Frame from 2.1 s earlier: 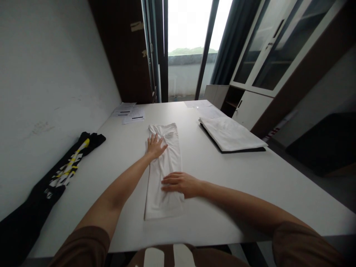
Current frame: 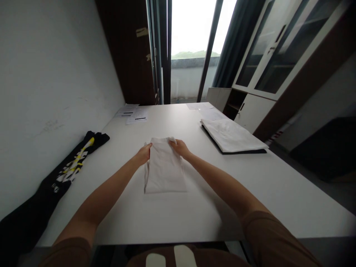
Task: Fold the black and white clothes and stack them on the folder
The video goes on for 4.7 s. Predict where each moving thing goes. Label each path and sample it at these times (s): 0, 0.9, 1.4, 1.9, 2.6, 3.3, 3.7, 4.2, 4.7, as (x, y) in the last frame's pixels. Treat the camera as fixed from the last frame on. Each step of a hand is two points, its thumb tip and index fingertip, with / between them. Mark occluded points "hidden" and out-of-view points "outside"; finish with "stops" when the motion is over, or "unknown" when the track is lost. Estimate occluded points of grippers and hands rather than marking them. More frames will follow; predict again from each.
left hand: (154, 142)/(159, 146) (151, 144)/(150, 146) (162, 148)/(162, 143) (153, 146)/(151, 140) (161, 191)/(168, 177) (193, 217)/(202, 196) (164, 159)/(162, 151) (154, 150)/(151, 143) (147, 147)/(145, 141)
right hand: (169, 141)/(169, 146) (171, 140)/(174, 144) (165, 146)/(163, 142) (166, 147)/(170, 140) (169, 147)/(171, 141) (175, 150)/(175, 144) (170, 155)/(169, 146) (175, 152)/(176, 144) (176, 151)/(177, 145)

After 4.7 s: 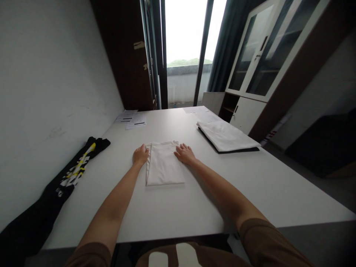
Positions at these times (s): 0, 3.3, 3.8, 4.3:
white T-shirt: (165, 163) (168, 161) (202, 142) (233, 124)
left hand: (147, 150)/(145, 145) (150, 147)/(154, 146) (153, 147)/(158, 148) (164, 151)/(167, 154)
right hand: (175, 153)/(176, 147) (167, 150)/(165, 150) unknown

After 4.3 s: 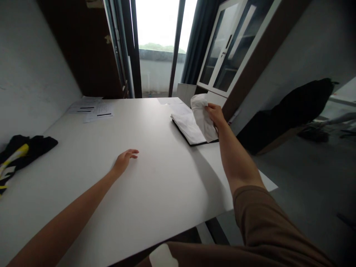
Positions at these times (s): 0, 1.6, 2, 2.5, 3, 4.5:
white T-shirt: (204, 117) (194, 127) (189, 128) (189, 125) (196, 127) (196, 127)
black T-shirt with yellow and white print: (11, 162) (11, 162) (11, 162) (11, 162) (11, 162) (19, 197)
left hand: (132, 148)/(136, 150) (134, 150)/(137, 154) (134, 151)/(138, 155) (139, 157)/(141, 161) (137, 156)/(140, 160) (54, 160)/(41, 151)
right hand: (207, 104)/(204, 105) (206, 127)/(207, 125) (198, 126)/(200, 126) (193, 129)/(194, 128) unknown

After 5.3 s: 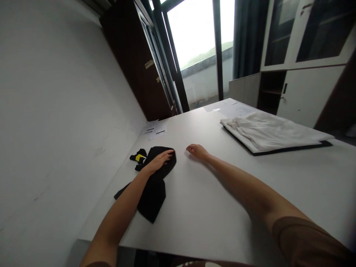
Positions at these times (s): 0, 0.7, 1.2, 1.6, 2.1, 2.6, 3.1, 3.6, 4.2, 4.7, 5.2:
black T-shirt with yellow and white print: (151, 189) (162, 194) (171, 193) (171, 183) (187, 165) (179, 179) (177, 181) (174, 189) (173, 188) (171, 185) (165, 183)
plain black garment: (156, 165) (160, 169) (152, 180) (133, 187) (113, 193) stops
left hand: (167, 156)/(171, 155) (160, 163)/(160, 164) (152, 164)/(155, 165) unknown
right hand: (188, 149)/(186, 151) (176, 164)/(175, 161) (160, 155)/(156, 151) (166, 166)/(164, 163) (188, 149)/(189, 144) (177, 152)/(176, 153) (176, 152)/(172, 157) (166, 164)/(165, 155) (168, 166)/(169, 163) (168, 150)/(166, 150) (165, 140)/(160, 145)

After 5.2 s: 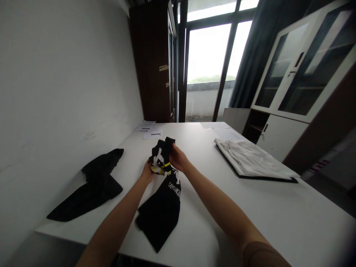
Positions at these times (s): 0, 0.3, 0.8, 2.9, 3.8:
black T-shirt with yellow and white print: (166, 184) (166, 168) (168, 180) (171, 165) (179, 210)
left hand: (155, 158)/(155, 156) (143, 157)/(141, 156) (145, 154)/(156, 154) (176, 184)/(175, 178) (158, 163)/(159, 162)
right hand: (171, 142)/(164, 145) (178, 139)/(174, 143) (162, 156)/(157, 154) (201, 148)/(202, 146) (200, 145)/(198, 147)

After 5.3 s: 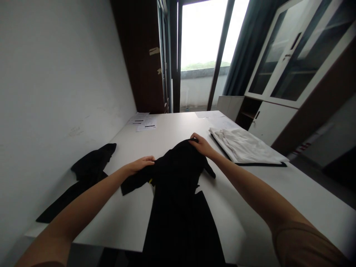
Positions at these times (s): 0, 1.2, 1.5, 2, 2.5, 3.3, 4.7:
black T-shirt with yellow and white print: (177, 199) (165, 177) (162, 173) (162, 174) (164, 176) (164, 171) (168, 173)
left hand: (156, 165)/(155, 165) (147, 130)/(146, 128) (158, 145)/(158, 141) (154, 154)/(152, 148) (152, 155)/(150, 149) (156, 160)/(157, 153) (157, 149)/(153, 144)
right hand: (190, 140)/(192, 141) (185, 125)/(187, 124) (176, 141)/(175, 142) (182, 162)/(188, 166) (186, 161)/(190, 165) (180, 169)/(181, 171) (187, 142)/(188, 138)

